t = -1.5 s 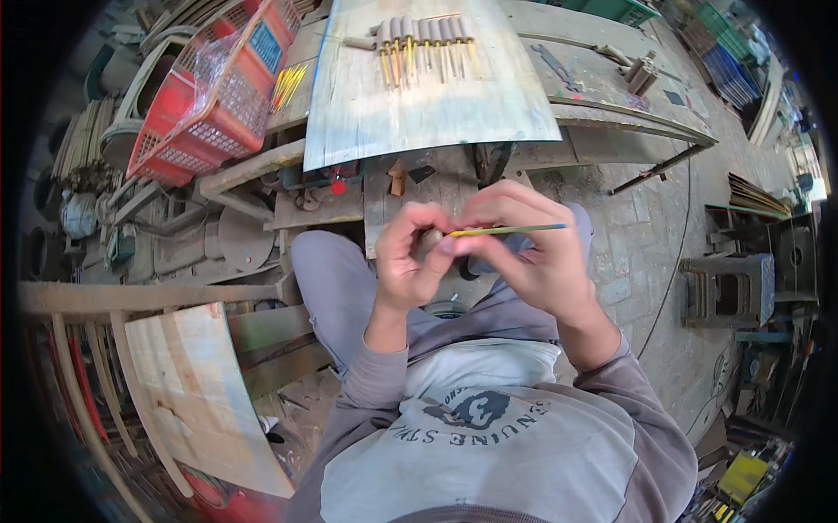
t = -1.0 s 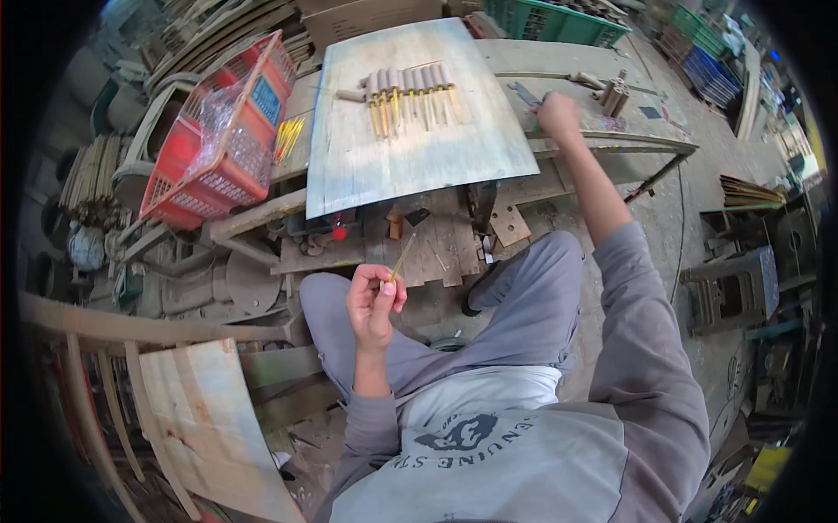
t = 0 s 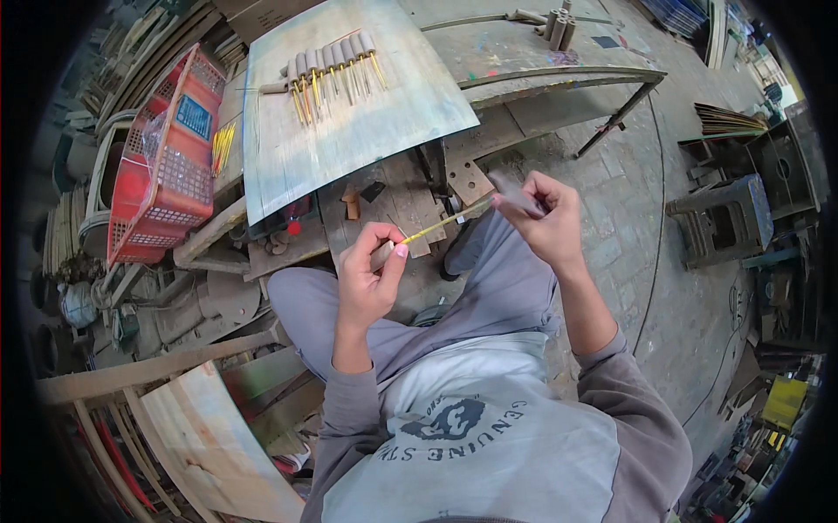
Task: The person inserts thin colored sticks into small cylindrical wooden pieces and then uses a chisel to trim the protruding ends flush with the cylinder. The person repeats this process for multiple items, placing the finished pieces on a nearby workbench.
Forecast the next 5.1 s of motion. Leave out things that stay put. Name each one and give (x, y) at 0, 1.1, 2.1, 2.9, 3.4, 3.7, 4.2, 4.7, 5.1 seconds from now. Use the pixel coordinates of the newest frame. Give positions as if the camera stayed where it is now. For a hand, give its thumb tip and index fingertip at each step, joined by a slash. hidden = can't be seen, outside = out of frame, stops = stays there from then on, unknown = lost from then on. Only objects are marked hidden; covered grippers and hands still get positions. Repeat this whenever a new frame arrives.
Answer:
wooden cylinder with yellow stick: (402, 245) (411, 251) (429, 237) (423, 237) (421, 246) (431, 244) (431, 247) stops
flat metal wrench: (517, 195) (573, 149) (583, 225) (548, 165) (518, 193) (604, 169) (641, 136) (606, 152) (650, 138)
left hand: (402, 244)/(398, 243) (411, 252)/(410, 250) (436, 249)/(425, 230) (425, 239)/(421, 236) (423, 245)/(420, 243) (428, 250)/(423, 249) (427, 252)/(424, 250) (424, 253)/(422, 253) (422, 256)/(421, 258)
right hand: (503, 199)/(539, 209) (523, 179)/(516, 176) (527, 208)/(519, 212) (567, 196)/(550, 179) (528, 217)/(545, 209) (547, 155)/(582, 177) (570, 129)/(589, 162) (536, 147)/(559, 165) (535, 150)/(547, 165)

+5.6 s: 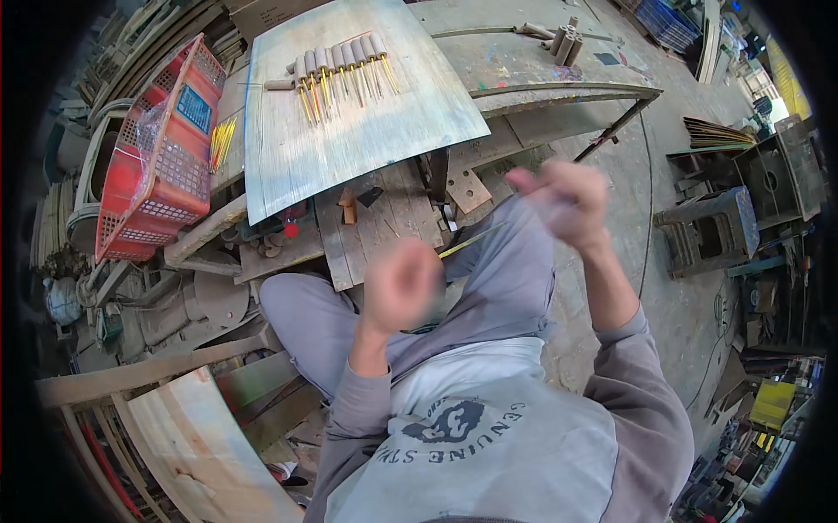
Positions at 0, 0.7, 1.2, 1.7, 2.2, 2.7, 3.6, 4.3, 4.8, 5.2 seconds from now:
wooden cylinder with yellow stick: (441, 255) (444, 261) (441, 259) (453, 248) (472, 256) (470, 247) (458, 246) (438, 238) (407, 244) (372, 261)
flat metal wrench: (547, 209) (498, 223) (655, 190) (613, 176) (642, 193) (641, 193) (633, 205) (553, 178) (504, 65) (483, 52)
left hand: (432, 262)/(429, 262) (435, 264)/(435, 265) (429, 265)/(427, 266) (457, 250)/(452, 242) (485, 268)/(468, 246) (479, 259)/(470, 236) (464, 246)/(462, 238) (436, 242)/(433, 235) (410, 249)/(404, 240) (375, 268)/(367, 253)
right hand: (526, 175)/(552, 195) (534, 165)/(563, 192) (533, 185)/(560, 192) (546, 203)/(527, 180) (564, 212)/(554, 201) (557, 211)/(555, 203) (544, 216)/(550, 212) (575, 209)/(564, 203) (521, 75)/(525, 83) (460, 77)/(456, 59)

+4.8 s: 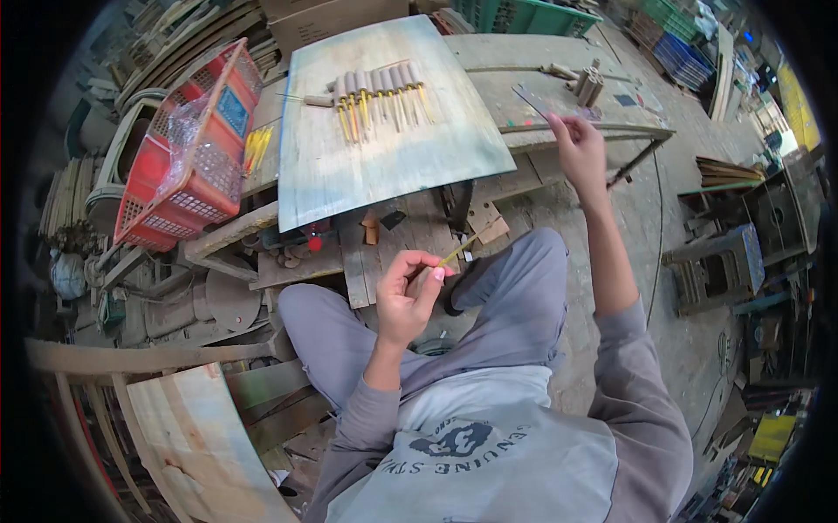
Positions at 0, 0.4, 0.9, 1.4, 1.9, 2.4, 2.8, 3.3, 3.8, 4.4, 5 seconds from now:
wooden cylinder with yellow stick: (437, 265) (401, 278) (405, 90) (390, 85) (393, 83) (383, 81) stops
flat metal wrench: (538, 107) (523, 94) stops
wooden cylinder: hidden hidden hidden hidden hidden hidden hidden (561, 77) (537, 41) (306, 242) (275, 252)
left hand: (440, 270)/(436, 261) (404, 285)/(399, 269) (374, 229)/(352, 211) (366, 242)/(360, 224) (374, 241)/(372, 226) (384, 238)/(382, 225) (376, 241)/(376, 229) (381, 241)/(381, 230) (393, 236)/(394, 226) (324, 242)/(297, 230) (289, 250)/(262, 243)
right hand: (554, 118)/(556, 125) (499, 115)/(496, 98) (436, 120)/(435, 131) (402, 90)/(417, 101) (448, 73)/(452, 78) (390, 69)/(395, 69) (516, 32)/(518, 33) (553, 66)/(553, 68) (542, 35)/(544, 32) (310, 242)/(301, 228) (276, 145)/(267, 148)

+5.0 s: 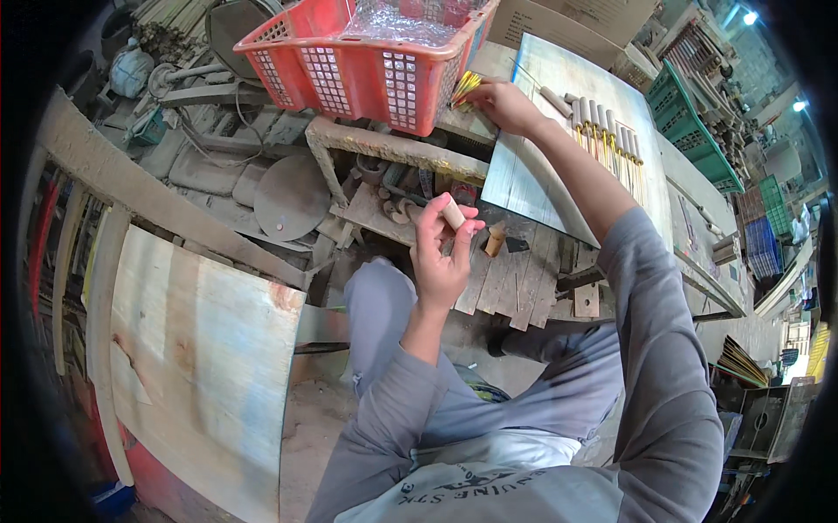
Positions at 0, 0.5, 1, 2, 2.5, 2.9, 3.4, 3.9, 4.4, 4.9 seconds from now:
wooden cylinder: (453, 214) (452, 211) (480, 233) (658, 351) (645, 342) (638, 339) (619, 335) (614, 330) (611, 329) (586, 312)
thin yellow stick: hidden (506, 70) (566, 154) (714, 388) (717, 378) (702, 373) (693, 367) (687, 362) (683, 359) (619, 319)
left hand: (470, 224)/(446, 195) (468, 225)/(441, 192) (486, 240)/(489, 218) (663, 366)/(669, 335) (650, 357)/(658, 327) (642, 358)/(649, 324) (629, 347)/(630, 332) (623, 340)/(623, 327) (621, 338)/(619, 324) (599, 318)/(599, 308)
right hand: (479, 103)/(466, 98) (495, 68)/(493, 68) (611, 135)/(604, 135) (706, 393)/(722, 394) (716, 384)/(735, 377) (693, 376)/(709, 373) (695, 370)/(707, 366) (684, 362)/(701, 360) (678, 360)/(700, 356) (715, 208)/(716, 208)

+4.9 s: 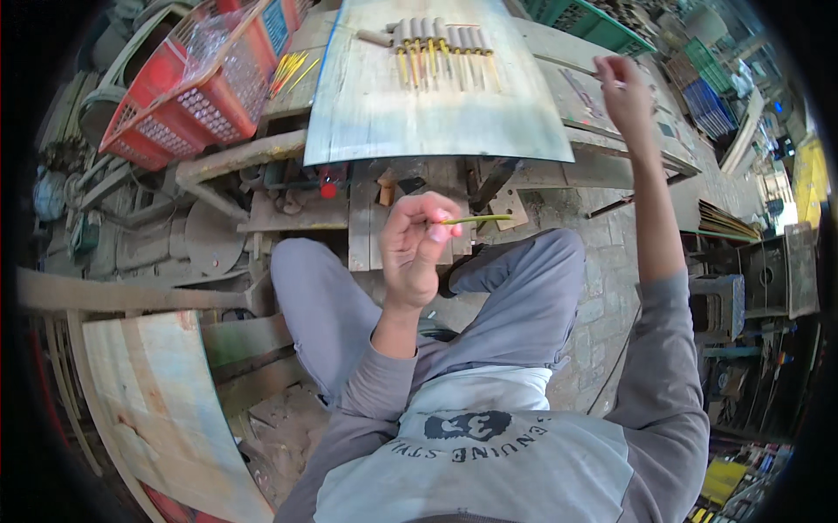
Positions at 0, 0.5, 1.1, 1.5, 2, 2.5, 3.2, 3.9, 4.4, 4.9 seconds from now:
flat metal wrench: (580, 93) (598, 84) (628, 218) (584, 203) (625, 195) (698, 184) (673, 202) (614, 163) (666, 200) (583, 213)
wooden cylinder: (422, 226) (431, 213) (476, 227) (481, 232) (485, 235) (486, 238) (507, 234) (481, 241) stops
thin yellow stick: (471, 220) (481, 197) (526, 215) (526, 222) (536, 221) (535, 225) (557, 226) (541, 214) (537, 215) (537, 223)
left hand: (442, 226)/(438, 216) (450, 212)/(447, 206) (491, 225)/(490, 219) (497, 230)/(498, 223) (504, 234)/(503, 228) (504, 235)/(505, 230) (519, 238)/(520, 222) (501, 234)/(496, 230) (495, 232)/(491, 228) (502, 242)/(498, 236)
right hand: (593, 61)/(600, 62) (596, 93)/(598, 92) (618, 173)/(651, 206) (597, 158)/(627, 187) (600, 163)/(630, 190) (628, 159)/(649, 191) (608, 219)/(594, 222) (631, 183)/(597, 190) (660, 220)/(647, 221) (646, 227)/(626, 236)

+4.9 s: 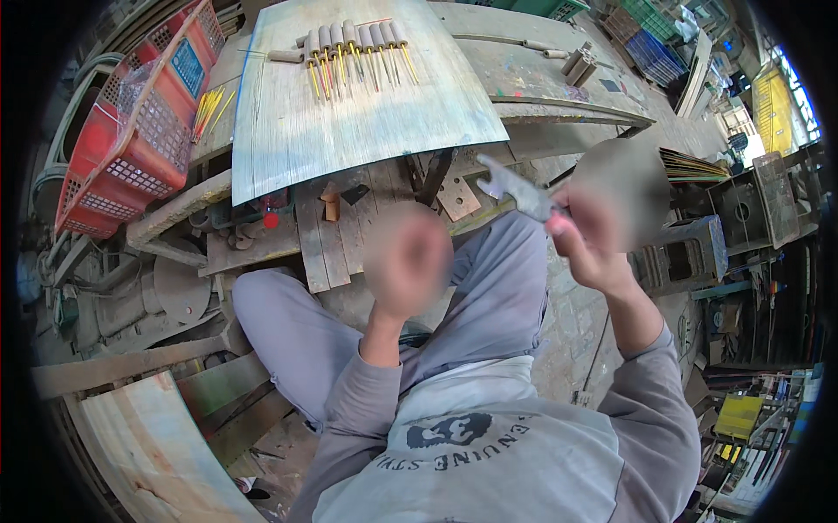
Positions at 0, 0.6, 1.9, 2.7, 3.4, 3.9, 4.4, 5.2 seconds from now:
flat metal wrench: (521, 194) (525, 202) (564, 178) (561, 176) (662, 139) (525, 218) (516, 65) hidden
wooden cylinder: (416, 248) (420, 254) (432, 248) (423, 257) (426, 267) (425, 266) (423, 251) (384, 52)
thin yellow stick: (475, 213) (476, 224) (474, 202) (483, 217) (491, 233) (473, 242) (477, 199) (443, 65)
left hand: (442, 241)/(437, 236) (441, 243)/(437, 239) (447, 248)/(452, 227) (444, 255)/(436, 250) (449, 261)/(440, 259) (446, 261)/(437, 259) (444, 252)/(438, 242) (271, 230)/(271, 216)
right hand: (593, 198)/(574, 210) (614, 199)/(594, 211) (547, 189)/(572, 201) (552, 171)/(585, 197) (560, 179)/(578, 197) (548, 193)/(589, 202) (519, 69)/(536, 70) (460, 72)/(458, 90)

